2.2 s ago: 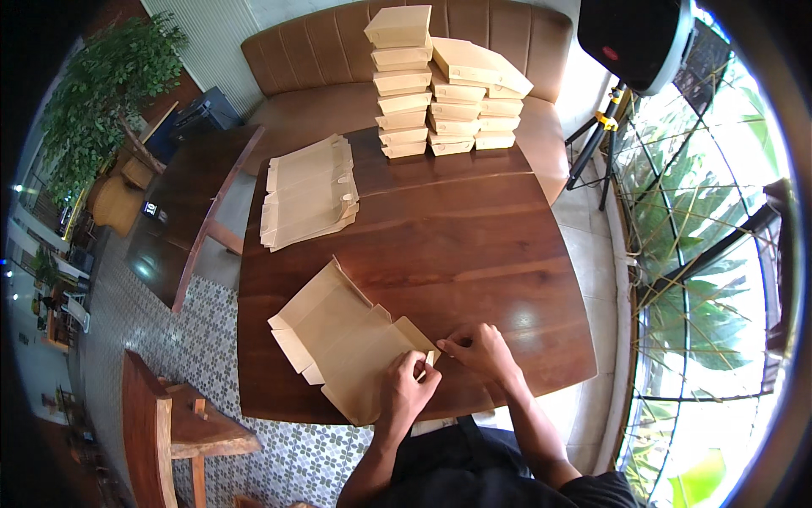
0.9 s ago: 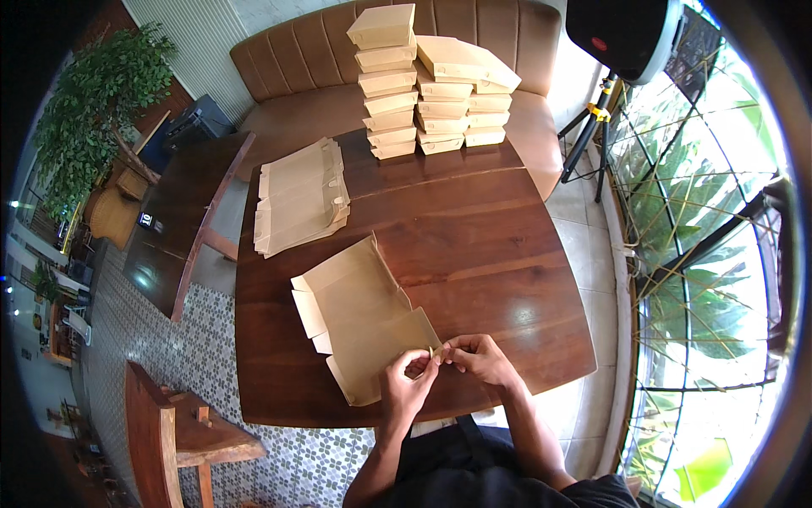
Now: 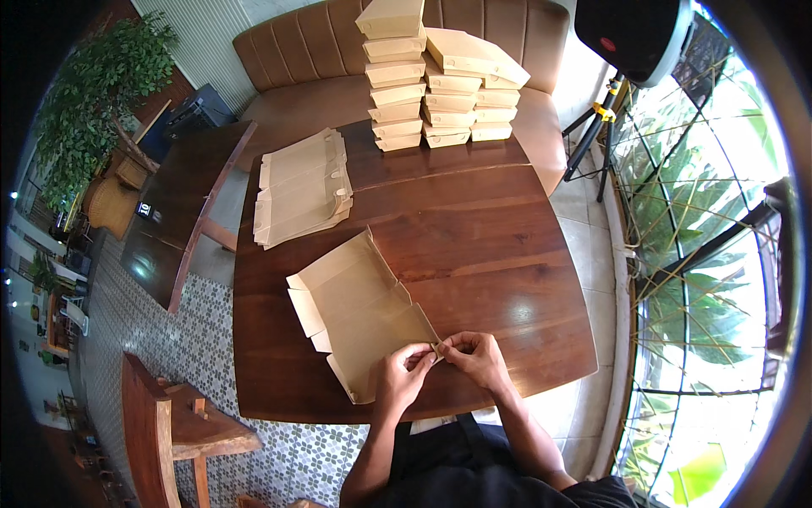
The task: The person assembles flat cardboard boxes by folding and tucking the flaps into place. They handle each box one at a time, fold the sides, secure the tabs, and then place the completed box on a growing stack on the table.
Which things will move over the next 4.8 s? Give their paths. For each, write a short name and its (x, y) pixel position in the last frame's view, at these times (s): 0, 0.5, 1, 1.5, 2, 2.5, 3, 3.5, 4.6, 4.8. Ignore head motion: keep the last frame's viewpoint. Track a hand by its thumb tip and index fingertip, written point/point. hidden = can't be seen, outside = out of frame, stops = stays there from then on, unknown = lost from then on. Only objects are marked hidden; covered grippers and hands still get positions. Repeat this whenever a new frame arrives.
brown cardboard clamshell box: (359, 317) (354, 316) (347, 306) (352, 302) (368, 311) (398, 314) (401, 322) (404, 311) stops
left hand: (434, 353)/(431, 348) (427, 349)/(424, 341) (395, 290)/(392, 314) (398, 303)/(395, 308) (311, 290)/(306, 293) (338, 314)/(335, 302) (347, 305)/(341, 293) (363, 322)/(358, 319) (374, 339)/(364, 328) (358, 333)/(356, 322)
right hand: (442, 348)/(443, 350) (439, 362)/(435, 346) (413, 314)/(423, 308) (417, 312)/(423, 311) (429, 311)/(432, 309) (463, 276)/(465, 266) (360, 284)/(338, 261) (360, 257)/(352, 249) (365, 291)/(358, 283) (401, 238)/(405, 208)

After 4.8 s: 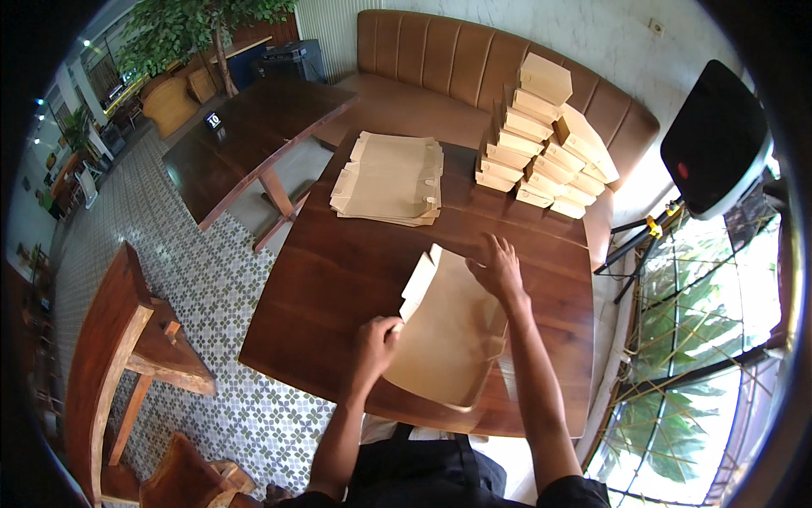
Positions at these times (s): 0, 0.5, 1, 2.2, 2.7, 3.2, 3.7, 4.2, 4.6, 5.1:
brown cardboard clamshell box: (449, 328) (439, 325) (457, 306) (464, 299) (460, 303) (461, 305) (464, 301) (462, 299) (465, 303) (462, 296)
left hand: (398, 329)/(400, 318) (453, 268)/(465, 260) (392, 337)/(383, 328) (472, 357)/(467, 347) (477, 366)/(469, 355) (474, 364)/(470, 359) (475, 360)/(468, 357) (481, 359)/(481, 353) (407, 309)/(399, 305) (401, 314)/(394, 316)
right hand: (469, 263)/(482, 239) (496, 324)/(501, 313) (499, 343)/(501, 337) (488, 357)/(496, 343) (482, 358)/(497, 344) (483, 359)/(496, 348) (481, 362)/(494, 351) (482, 360)/(487, 358) (448, 365)/(459, 354) (403, 346)/(407, 346)

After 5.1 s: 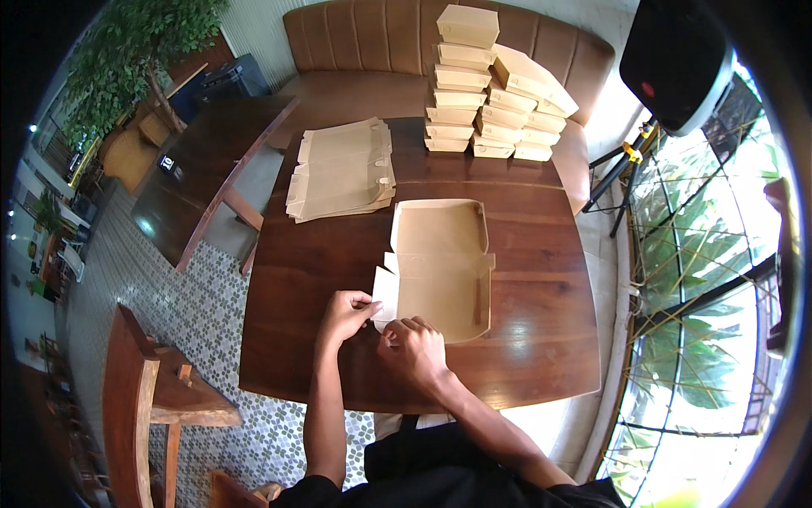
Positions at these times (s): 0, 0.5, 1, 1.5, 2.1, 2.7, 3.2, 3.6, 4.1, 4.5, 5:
brown cardboard clamshell box: (438, 271) (436, 265) (439, 259) (439, 259) (439, 257) (439, 256) (438, 256) (443, 256) (439, 262) (428, 270) (416, 297)
left hand: (381, 304)/(376, 307) (388, 316)/(381, 300) (409, 316)/(393, 300) (407, 315)/(391, 297) (409, 312)/(391, 298) (409, 314)/(394, 297) (412, 311)/(397, 297) (407, 307)/(393, 290) (432, 277)/(422, 275) (474, 248)/(467, 252) (470, 290)/(469, 291)
right hand: (389, 337)/(392, 335) (399, 319)/(404, 318) (413, 315)/(418, 313) (416, 315)/(420, 311) (416, 316)/(421, 311) (417, 312)/(421, 310) (415, 311)/(419, 310) (415, 309)/(420, 307) (493, 272)/(502, 267) (485, 287)/(487, 283) (483, 290)/(476, 295)

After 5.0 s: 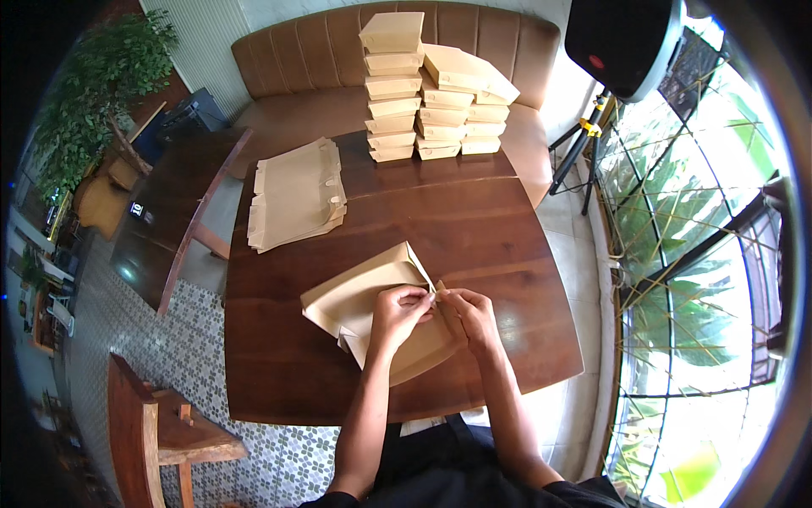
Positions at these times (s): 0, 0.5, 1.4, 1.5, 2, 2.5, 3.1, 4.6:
brown cardboard clamshell box: (378, 309) (374, 312) (375, 309) (375, 311) (382, 301) (394, 308) (402, 301) (412, 302)
left hand: (430, 294)/(431, 295) (427, 301)/(429, 301) (430, 297)/(432, 297) (431, 297)/(432, 298) (429, 307)/(429, 297) (335, 322)/(331, 317) (360, 341)/(351, 324) (358, 324)/(362, 323)
right hand: (444, 292)/(439, 297) (439, 299)/(437, 304) (439, 297)/(441, 300) (439, 297)/(440, 300) (438, 297)/(441, 294) (447, 300)/(454, 289) (344, 313)/(344, 307) (366, 324)/(369, 320)

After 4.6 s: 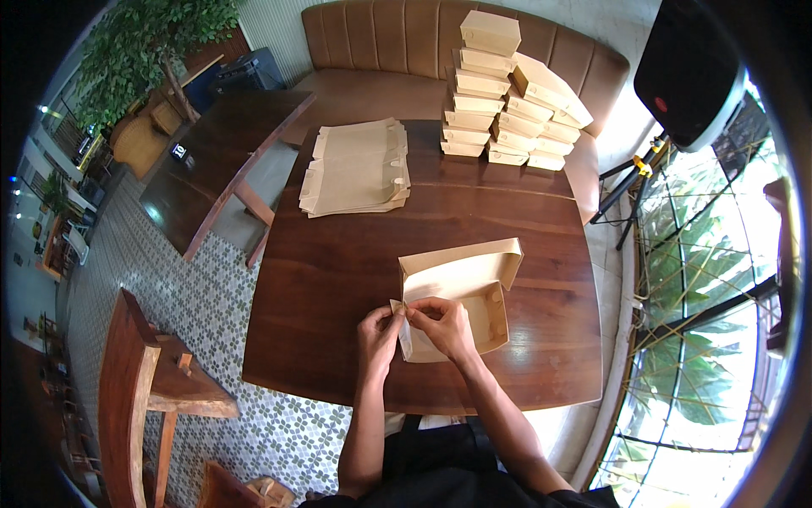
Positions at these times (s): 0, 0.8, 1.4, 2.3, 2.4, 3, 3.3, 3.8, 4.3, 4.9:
brown cardboard clamshell box: (459, 298) (460, 300) (458, 306) (442, 304) (442, 303) (443, 309) (448, 308) (446, 312) (448, 310) (447, 297)
left hand: (401, 309)/(404, 309) (397, 313)/(397, 313) (399, 310)/(395, 309) (397, 312)/(383, 298) (396, 304)/(376, 280) (390, 302)/(385, 284) (389, 305)/(384, 286) (400, 315)/(385, 304) (406, 326)/(404, 329) (409, 327)/(407, 321)
right hand: (410, 311)/(412, 307) (408, 313)/(411, 309) (408, 308)/(412, 306) (501, 293)/(510, 281) (504, 285)/(515, 268) (495, 290)/(494, 269) (499, 295)/(494, 273) (493, 304)/(496, 293) (495, 311)/(500, 313) (497, 302)/(497, 299)

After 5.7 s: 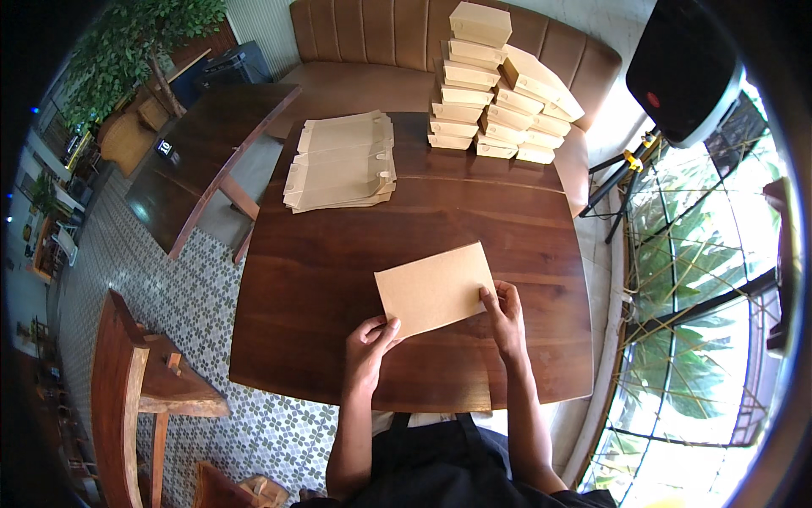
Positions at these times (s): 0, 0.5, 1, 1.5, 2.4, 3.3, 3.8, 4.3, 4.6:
brown cardboard clamshell box: (435, 291) (435, 290) (438, 292) (442, 284) (435, 282) (432, 282) (425, 279) (423, 274) (426, 268)
left hand: (395, 320)/(393, 317) (386, 304)/(390, 317) (391, 308)/(390, 314) (396, 305)/(401, 320) (389, 305)/(390, 316) (383, 308)/(386, 314) (384, 309)/(371, 298) (400, 305)/(397, 282) (422, 314)/(406, 274)
right hand: (483, 288)/(487, 284) (485, 283)/(493, 281) (480, 290)/(496, 277) (417, 329)/(414, 300) (412, 328)/(409, 297) (401, 322)/(406, 294) (453, 315)/(445, 284) (470, 305)/(469, 275) (464, 300)/(474, 267)

